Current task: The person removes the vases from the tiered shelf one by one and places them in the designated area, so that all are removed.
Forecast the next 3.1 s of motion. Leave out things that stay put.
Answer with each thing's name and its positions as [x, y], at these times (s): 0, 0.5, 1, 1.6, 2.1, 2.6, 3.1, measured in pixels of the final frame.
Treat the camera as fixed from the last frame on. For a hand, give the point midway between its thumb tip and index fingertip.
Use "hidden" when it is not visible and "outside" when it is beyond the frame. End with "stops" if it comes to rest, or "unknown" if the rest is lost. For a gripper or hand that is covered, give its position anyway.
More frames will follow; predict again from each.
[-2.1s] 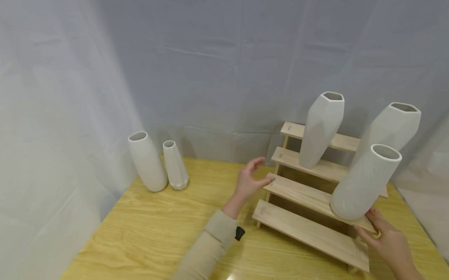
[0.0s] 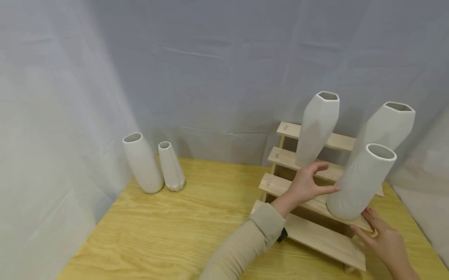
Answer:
smooth white round-mouthed vase: [360, 183] [360, 183] [360, 183] [360, 182] [358, 182] [343, 177] [328, 172]
left hand: [325, 176] [342, 175] [349, 176] [351, 178] [348, 177] [334, 173] [318, 169]

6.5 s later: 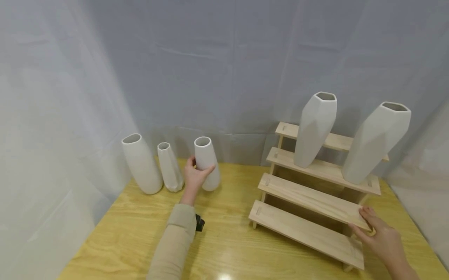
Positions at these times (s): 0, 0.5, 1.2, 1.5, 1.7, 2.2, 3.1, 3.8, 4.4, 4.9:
left hand: [202, 160] [199, 161] [197, 162] [198, 161] [198, 161] [198, 161] [195, 161] [207, 165] [228, 161] [251, 154]

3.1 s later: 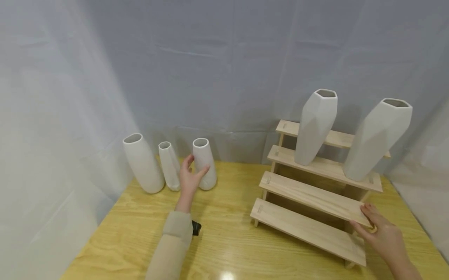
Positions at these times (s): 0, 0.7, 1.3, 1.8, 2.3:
left hand: [196, 160] [208, 164] [228, 160] [252, 152] [274, 141]

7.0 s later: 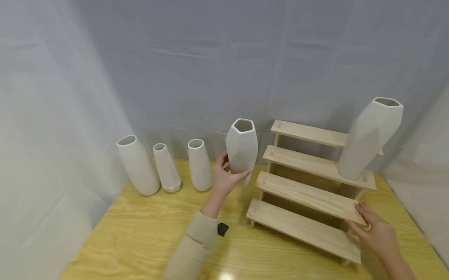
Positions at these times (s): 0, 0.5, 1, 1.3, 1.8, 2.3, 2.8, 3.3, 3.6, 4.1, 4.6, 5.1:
faceted white pentagonal vase: [242, 152] [216, 161] [182, 173] [163, 178] [145, 184] [142, 186] [142, 188] stops
left hand: [236, 160] [211, 169] [180, 179] [162, 184] [145, 188] [142, 189] [141, 191] [142, 193] [140, 193] [137, 190] [124, 185] [136, 179]

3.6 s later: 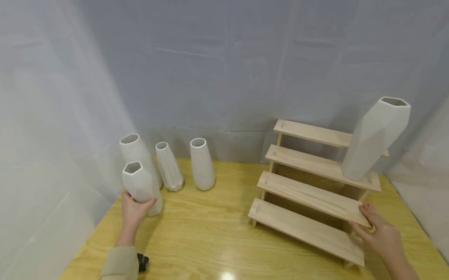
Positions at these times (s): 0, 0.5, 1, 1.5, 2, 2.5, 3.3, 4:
left hand: [142, 191] [139, 189] [127, 183] [138, 178] [182, 169] [223, 161] [276, 146] [319, 139]

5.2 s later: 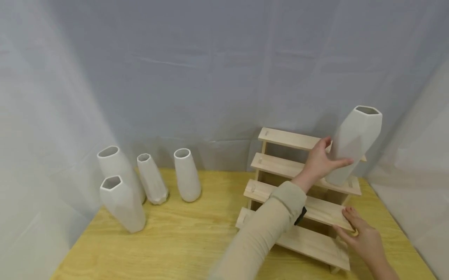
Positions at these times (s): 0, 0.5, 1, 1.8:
faceted white pentagonal vase: [354, 145] [354, 145] [351, 145] [320, 145]
left hand: [332, 148] [336, 148] [335, 149] [305, 149]

